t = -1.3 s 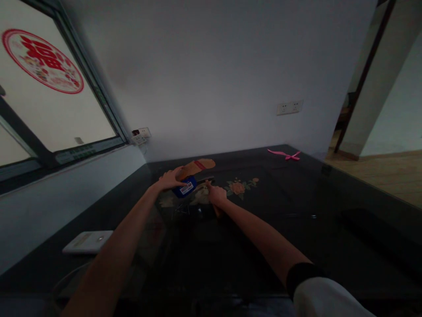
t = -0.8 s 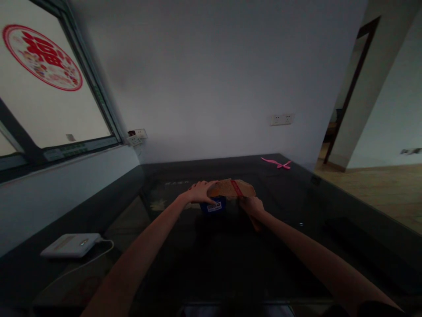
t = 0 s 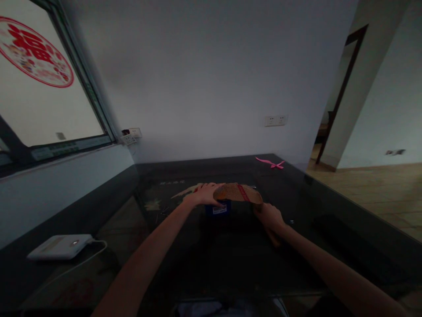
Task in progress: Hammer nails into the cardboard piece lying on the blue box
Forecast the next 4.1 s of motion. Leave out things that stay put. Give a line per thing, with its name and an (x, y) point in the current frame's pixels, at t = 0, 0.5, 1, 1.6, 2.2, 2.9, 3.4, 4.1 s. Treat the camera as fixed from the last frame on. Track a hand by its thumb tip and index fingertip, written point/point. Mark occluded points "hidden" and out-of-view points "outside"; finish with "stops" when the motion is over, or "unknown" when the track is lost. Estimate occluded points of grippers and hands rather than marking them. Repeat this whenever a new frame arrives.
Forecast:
left hand: (222, 208)/(225, 184) (172, 200)/(173, 195) (181, 217)/(186, 207) (206, 243)/(216, 226) (234, 244)/(242, 230) (223, 237)/(228, 230) (219, 229)/(225, 228) (218, 229)/(223, 227)

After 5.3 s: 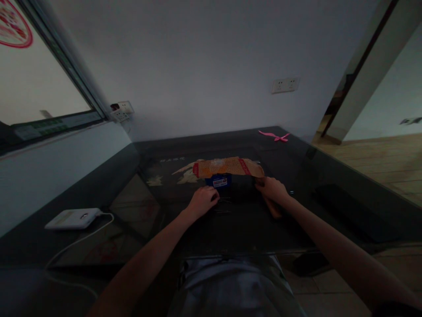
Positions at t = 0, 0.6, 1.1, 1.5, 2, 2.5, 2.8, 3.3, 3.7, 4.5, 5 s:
wooden-handled hammer: (268, 194) (268, 194) (268, 194) (268, 194) (275, 190) (281, 183) (283, 183) (284, 184) (283, 182) (261, 145) (236, 143)
small metal nail: hidden hidden hidden hidden (212, 192) (200, 161) (203, 158) (204, 160) (205, 161) (206, 164) (206, 164)
left hand: (218, 199)/(218, 199) (216, 193)/(218, 193) (208, 198)/(205, 198) (204, 197)/(203, 198) (209, 194)/(212, 193) (200, 164)/(200, 160) (202, 155)/(201, 153) (203, 159)/(202, 157) (204, 159)/(203, 157) (206, 163)/(206, 162) (206, 164)/(205, 163)
right hand: (257, 186)/(259, 183) (257, 186)/(259, 183) (256, 186)/(259, 183) (257, 185)/(259, 183) (262, 183)/(264, 181) (273, 179)/(271, 177) (275, 179)/(274, 180) (274, 180)/(274, 180) (273, 180)/(274, 180) (259, 155)/(259, 157) (240, 152)/(247, 157)

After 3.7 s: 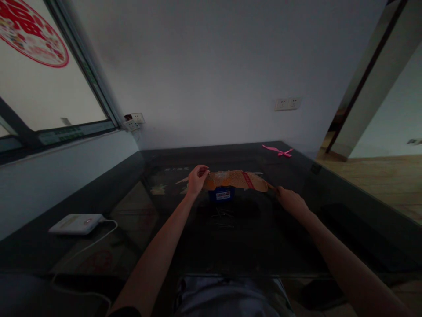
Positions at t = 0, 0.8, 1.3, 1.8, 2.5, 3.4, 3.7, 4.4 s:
wooden-handled hammer: (287, 198) (265, 161) (240, 157) (238, 161) (229, 173) (231, 166) (231, 170) (231, 173)
left hand: (208, 171)/(208, 169) (210, 175)/(210, 174) stops
right hand: (277, 195)/(278, 195) (263, 170)/(262, 171) (244, 167)/(251, 171) (243, 173)/(249, 177) (237, 181)/(241, 184) (238, 179)/(244, 183) (239, 181)/(242, 185) (239, 183)/(241, 186)

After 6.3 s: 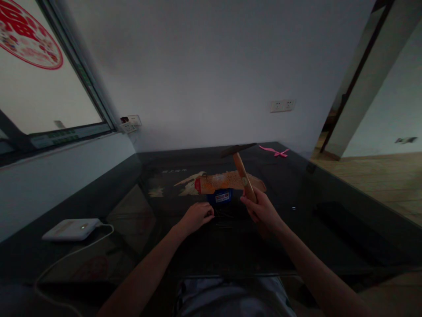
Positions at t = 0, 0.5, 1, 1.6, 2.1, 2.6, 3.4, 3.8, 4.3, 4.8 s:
wooden-handled hammer: (245, 180) (246, 180) (246, 180) (246, 180) (247, 180) (246, 180) (243, 182) (242, 182) (236, 170) (233, 166)
small metal nail: hidden (217, 210) (216, 211) (214, 207) (212, 199) (209, 172) (210, 176) stops
left hand: (213, 217)/(213, 217) (213, 209)/(216, 208) (214, 208)/(213, 206) (213, 205)/(212, 202) (212, 199)/(213, 189) (209, 171)/(209, 169) (209, 175)/(209, 174) stops
right hand: (241, 198)/(245, 197) (241, 196)/(246, 195) (241, 197)/(245, 196) (241, 197)/(245, 196) (242, 196)/(246, 196) (241, 197)/(246, 196) (239, 198)/(243, 198) (239, 199)/(243, 198) (240, 186)/(243, 184) (241, 180)/(244, 180)

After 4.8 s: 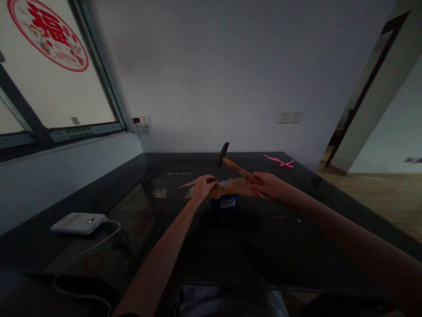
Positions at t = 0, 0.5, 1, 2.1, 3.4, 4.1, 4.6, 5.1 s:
wooden-handled hammer: (243, 173) (242, 179) (240, 180) (239, 178) stops

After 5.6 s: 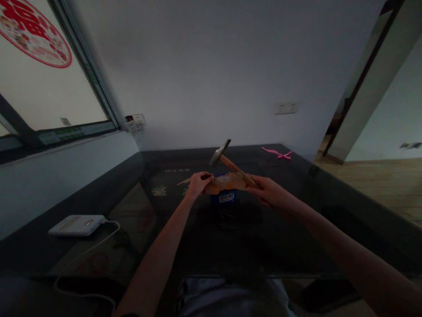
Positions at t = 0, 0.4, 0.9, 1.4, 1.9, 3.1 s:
wooden-handled hammer: (239, 173) (259, 179) (260, 182) stops
small metal nail: hidden hidden hidden hidden (229, 215) (219, 175)
left hand: (213, 178)/(213, 177) (209, 174)/(210, 167) (224, 215)/(227, 216) (222, 218)/(223, 217) (227, 218)/(228, 217) (218, 174)/(216, 173)
right hand: (245, 190)/(246, 187) (253, 197)/(258, 197) stops

